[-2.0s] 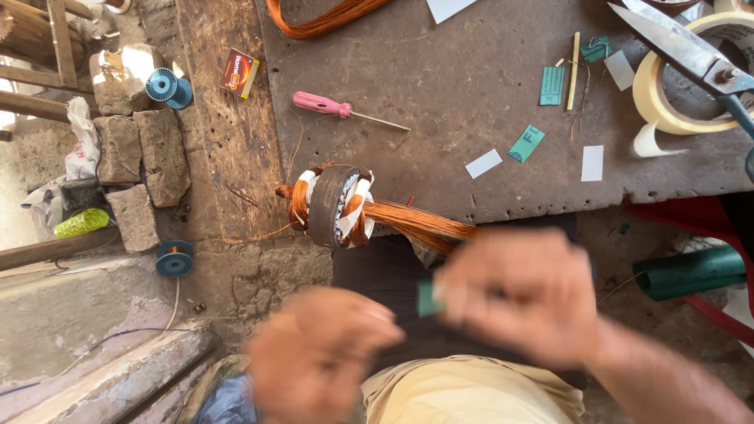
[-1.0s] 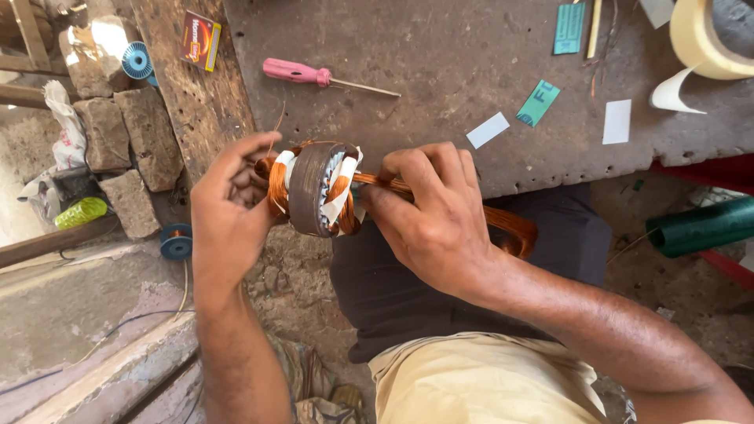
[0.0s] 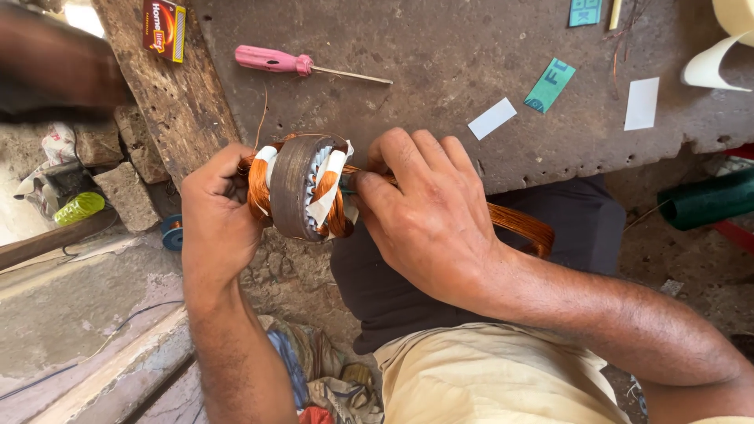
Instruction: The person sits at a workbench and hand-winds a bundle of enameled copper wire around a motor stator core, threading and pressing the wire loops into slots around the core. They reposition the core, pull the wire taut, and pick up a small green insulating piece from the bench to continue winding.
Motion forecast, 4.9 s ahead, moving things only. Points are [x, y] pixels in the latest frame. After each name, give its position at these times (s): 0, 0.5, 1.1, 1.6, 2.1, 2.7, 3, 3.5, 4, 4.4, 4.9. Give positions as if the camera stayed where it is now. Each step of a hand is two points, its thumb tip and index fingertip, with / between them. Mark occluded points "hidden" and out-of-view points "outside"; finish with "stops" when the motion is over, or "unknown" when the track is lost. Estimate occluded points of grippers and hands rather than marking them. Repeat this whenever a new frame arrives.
motor stator core with copper windings: [300, 187] [302, 197] [301, 198] [301, 198] [305, 194] [302, 193] [297, 199] [304, 206] [308, 199] [311, 185] [296, 173]
looped bundle of copper wire: [507, 221] [502, 215] [503, 213] [516, 209] [522, 199] [538, 200] [536, 240] [546, 290] [582, 256] [577, 236] [593, 203]
left hand: [288, 180]/[280, 168] [291, 182]/[277, 172] [287, 179]/[276, 172] [289, 181]/[277, 171] [288, 181]/[277, 173] [281, 175]/[270, 166] [268, 166]/[205, 106] [263, 179]/[251, 155] [241, 150]/[257, 151] [241, 137]/[266, 143] [231, 143]/[249, 138]
right hand: [369, 202]/[367, 187] [364, 209]/[367, 192] [386, 222]/[366, 200] [381, 225]/[356, 201] [380, 226]/[350, 196] [379, 229]/[359, 196] [370, 222]/[370, 183] [391, 195]/[378, 184] [396, 191]/[382, 174] [394, 170]/[390, 160] [391, 158]/[389, 144]

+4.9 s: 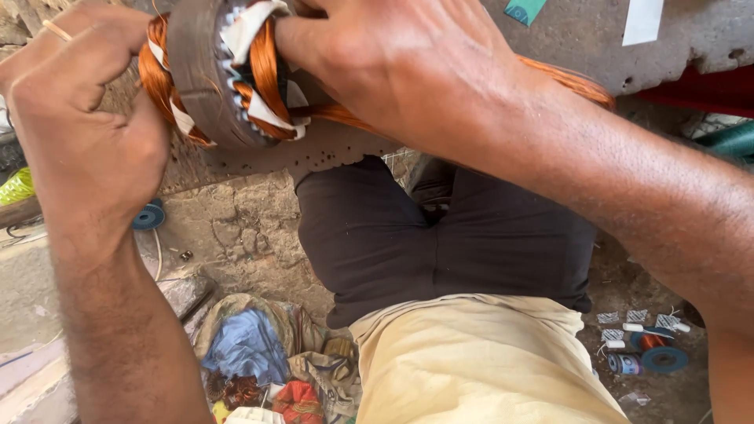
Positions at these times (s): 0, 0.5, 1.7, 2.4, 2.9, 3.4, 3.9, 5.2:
motor stator core with copper windings: [214, 73] [215, 84] [221, 63] [216, 58] [211, 50] [214, 59] [206, 56] [219, 41]
looped bundle of copper wire: [536, 75] [531, 87] [484, 160] [480, 160] [478, 159] [478, 160] [475, 164] [524, 67]
left hand: [159, 63]/[178, 57] [170, 64]/[174, 54] [196, 53]/[197, 46] [189, 43]/[194, 52] [179, 35]/[186, 67] [183, 51]/[198, 58] [185, 44]/[196, 55] [200, 39]/[197, 31]
right hand: [327, 62]/[320, 43] [310, 67]/[308, 48] [317, 65]/[314, 30] [308, 59]/[306, 31] [314, 47]/[315, 29] [311, 54]/[308, 33] [302, 57]/[308, 36] [307, 44]/[311, 17]

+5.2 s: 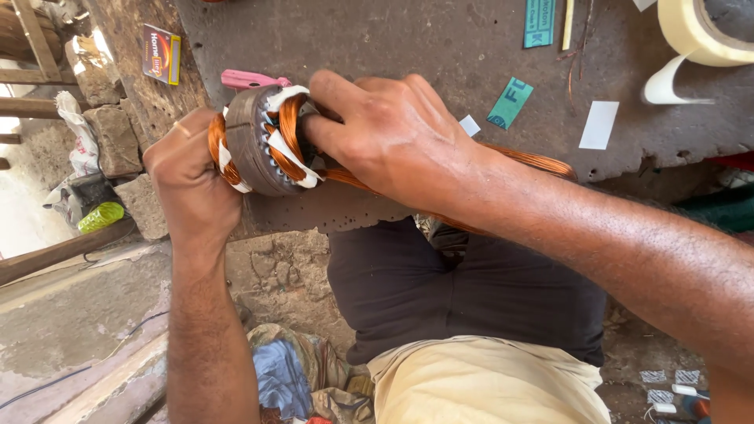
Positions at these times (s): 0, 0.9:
left hand: [249, 133]/[248, 129] [252, 134]/[245, 98]

